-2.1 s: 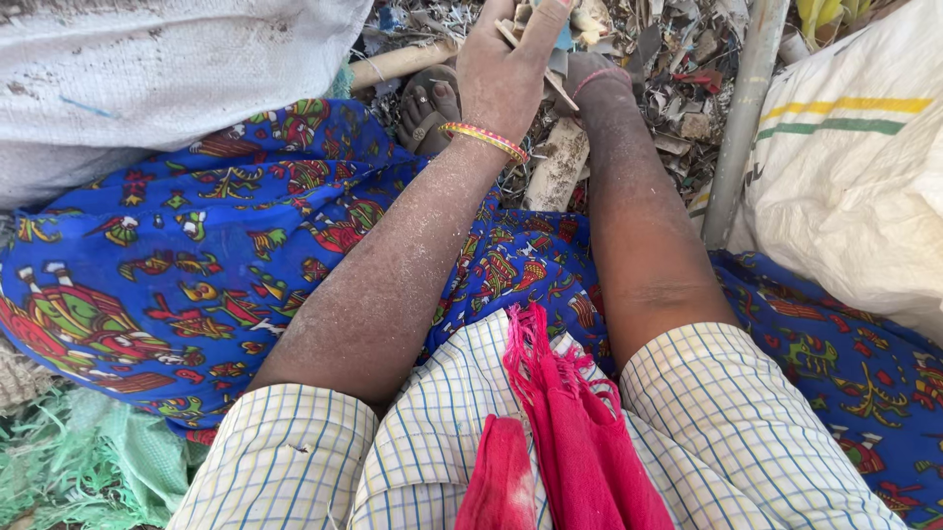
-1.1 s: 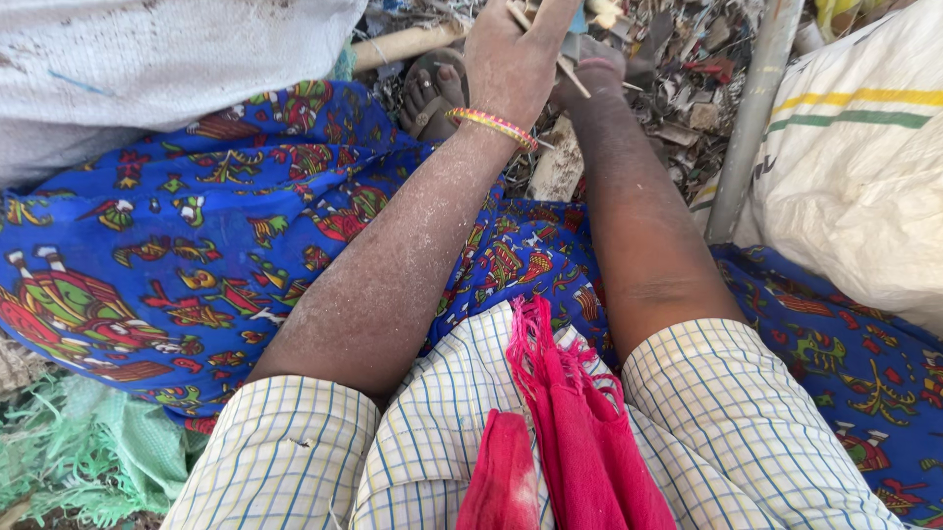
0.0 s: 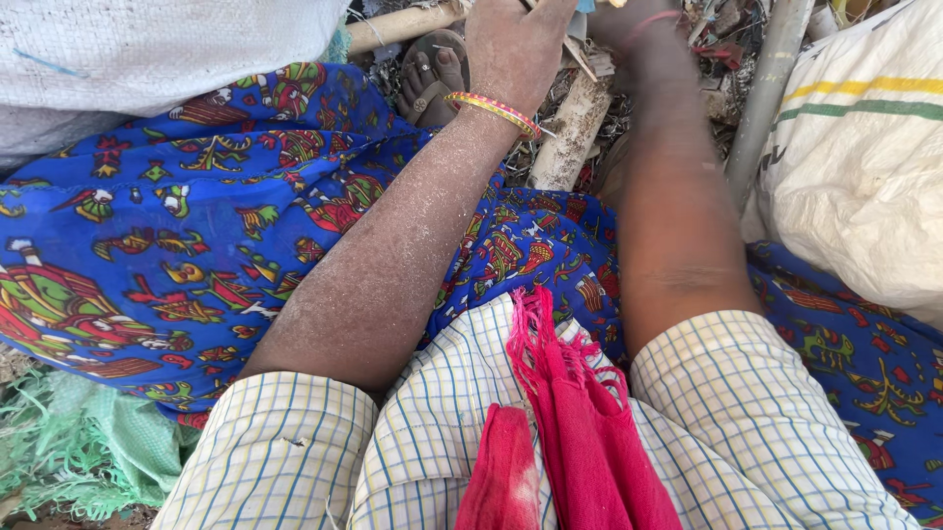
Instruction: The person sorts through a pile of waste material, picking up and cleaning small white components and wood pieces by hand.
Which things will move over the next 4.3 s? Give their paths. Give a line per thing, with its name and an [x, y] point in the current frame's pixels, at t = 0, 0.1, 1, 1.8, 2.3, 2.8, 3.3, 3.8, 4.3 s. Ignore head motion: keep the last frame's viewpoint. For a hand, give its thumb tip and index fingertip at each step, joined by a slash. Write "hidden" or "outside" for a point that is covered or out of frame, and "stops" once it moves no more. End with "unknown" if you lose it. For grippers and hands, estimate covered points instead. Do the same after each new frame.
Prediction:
handful of small plastic scraps: [575, 24] [576, 23] [576, 16] [582, 17] outside outside outside hidden hidden
left hand: outside/[555, 28] outside/[553, 31] outside outside outside outside outside outside [887, 133]/outside
right hand: [619, 30]/[627, 15] [602, 41]/[609, 26] [666, 8]/outside unknown

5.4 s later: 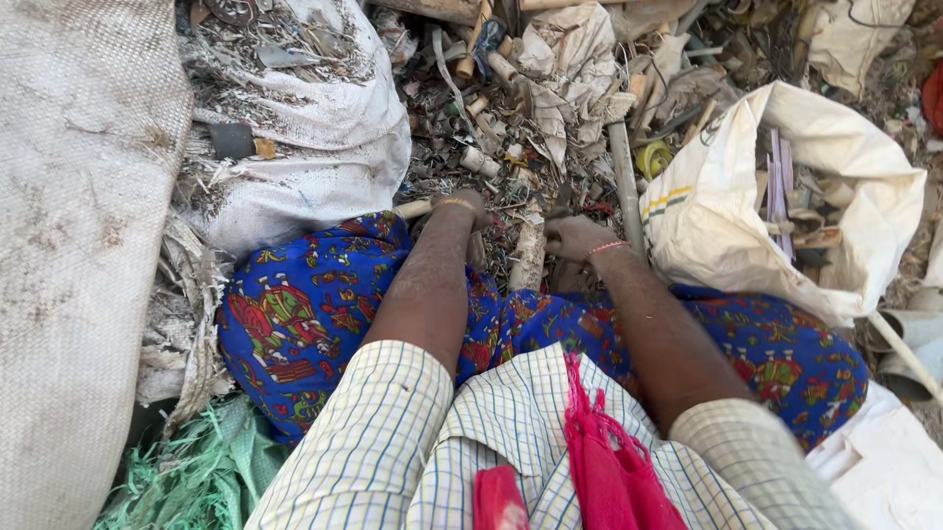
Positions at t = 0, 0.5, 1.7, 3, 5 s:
flat rusty brown rectangular piece: hidden hidden hidden [562, 160] [571, 235]
left hand: [491, 229]/[474, 219] [483, 225]/[472, 216] [546, 134]/[554, 126] [538, 114]/[535, 111] [521, 120]/[519, 122]
right hand: [542, 250]/[543, 233] [523, 237]/[525, 221] [519, 252]/[522, 237] [526, 246]/[527, 234] [536, 216]/[538, 211]

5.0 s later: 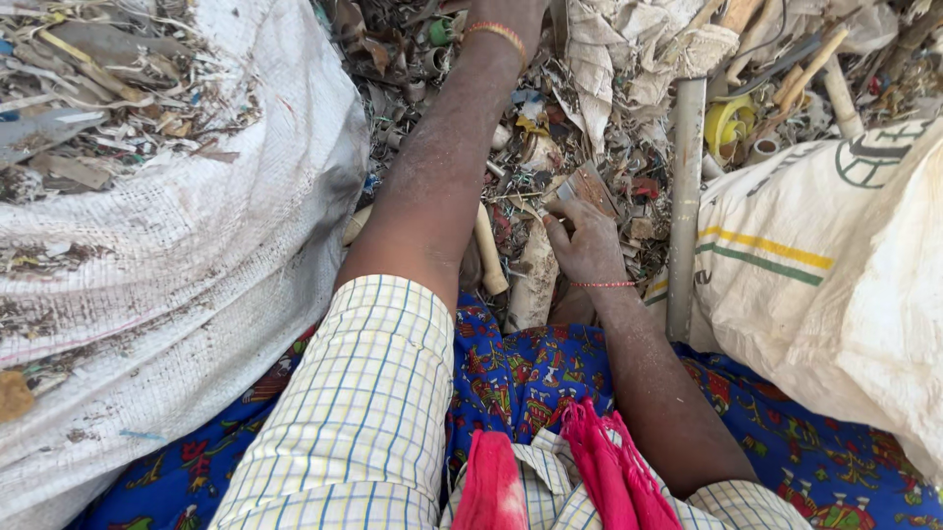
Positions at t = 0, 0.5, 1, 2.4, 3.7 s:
long whitish-grey pipe: hidden hidden hidden [411, 44] [513, 239]
right hand: [547, 217]/[550, 206] [539, 226]/[542, 213] [534, 225]/[534, 214] [520, 236]/[519, 216] [552, 334]/[530, 271]

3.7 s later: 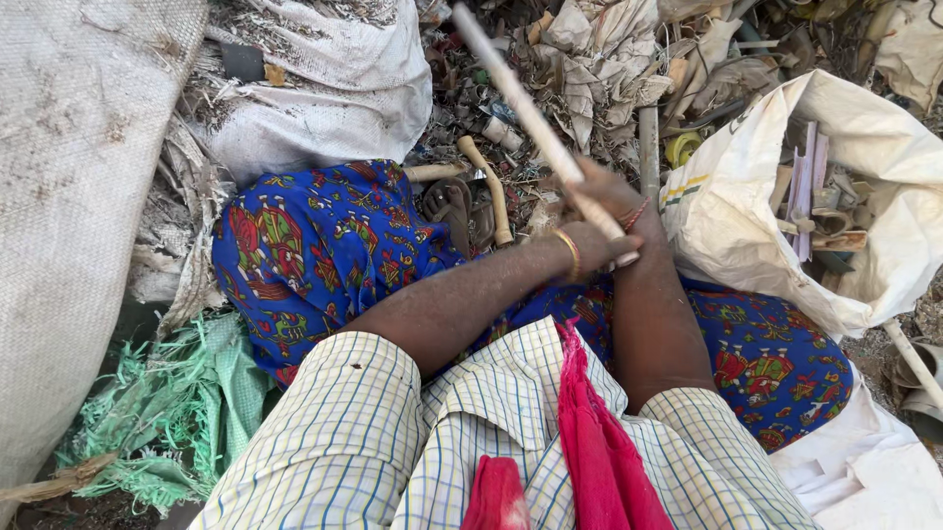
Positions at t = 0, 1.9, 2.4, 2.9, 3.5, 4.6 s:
long whitish-grey pipe: [542, 135] [521, 166] [518, 172] [491, 111] [496, 150] [533, 199]
straight cream pipe: hidden hidden hidden hidden [494, 111] [637, 92]
right hand: [564, 190]/[551, 167] [523, 229]/[528, 196] [518, 236]/[524, 200] [514, 227]/[522, 197] [527, 230]/[536, 217] [599, 148]/[621, 157]

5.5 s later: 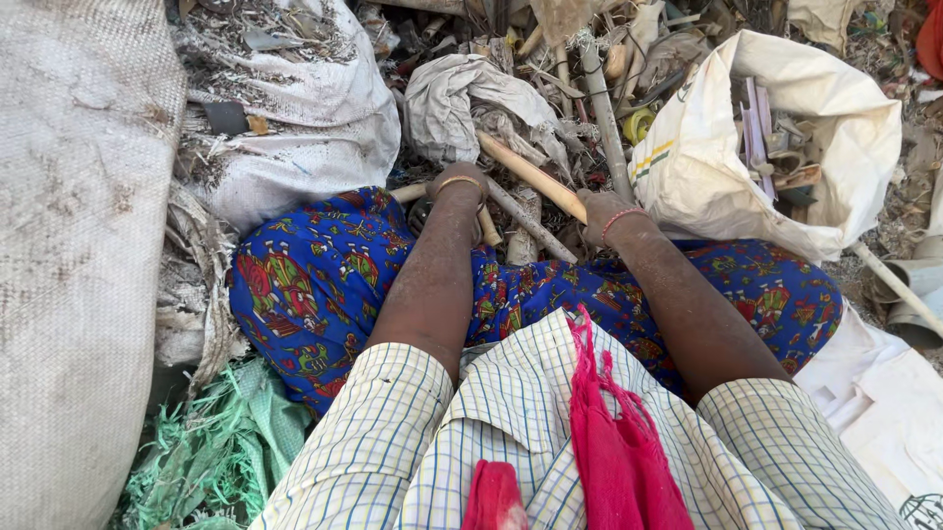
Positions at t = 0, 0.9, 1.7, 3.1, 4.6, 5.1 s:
straight cream pipe: [536, 178] [576, 142] [588, 135] [466, 100] [386, 152] [385, 153]
crumpled dirty white rag: [471, 106] [477, 110] [433, 29] [538, 107] hidden hidden
left hand: [475, 191]/[472, 188] [448, 140]/[415, 152] [420, 60]/[430, 65] [503, 121]/[482, 128] [424, 182]/[422, 165] [420, 180]/[419, 158]
right hand: [586, 231]/[582, 207] [588, 206]/[599, 183] [577, 171]/[584, 148] [539, 138]/[524, 141] unknown

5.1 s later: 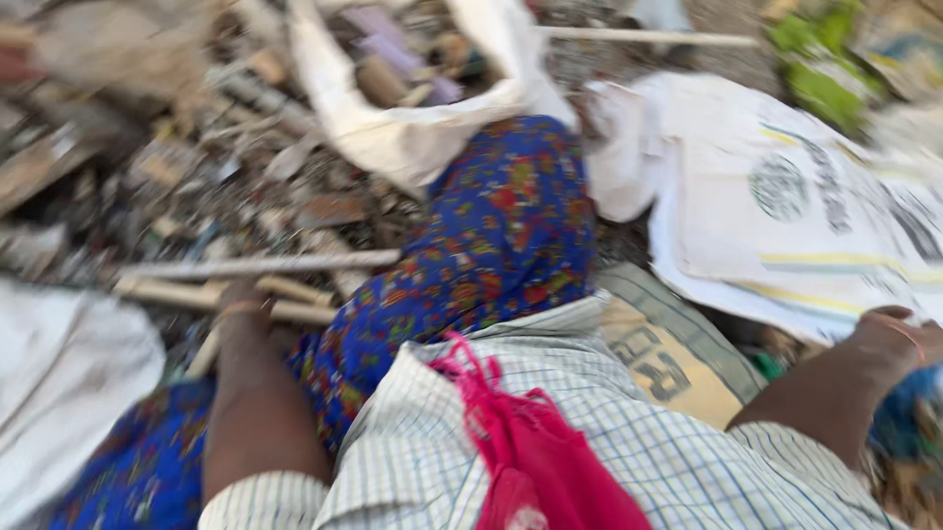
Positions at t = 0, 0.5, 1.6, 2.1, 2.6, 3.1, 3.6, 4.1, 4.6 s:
straight cream pipe: [228, 302] [270, 277] [251, 205] [239, 43] [208, 74] [271, 170] [158, 30] [300, 186] [324, 229]
translucent brown plastic sheet: [118, 52] [118, 52] [118, 52] [118, 52] [118, 52] [118, 52] [138, 57] [212, 172] [263, 243]
left hand: [278, 296]/[262, 278] [303, 264]/[297, 266] [296, 197]/[296, 204] [227, 181]/[214, 191] [229, 184]/[223, 191] [224, 181]/[221, 186] [224, 186]/[221, 191] [223, 172]/[226, 186] [299, 242]/[276, 247]

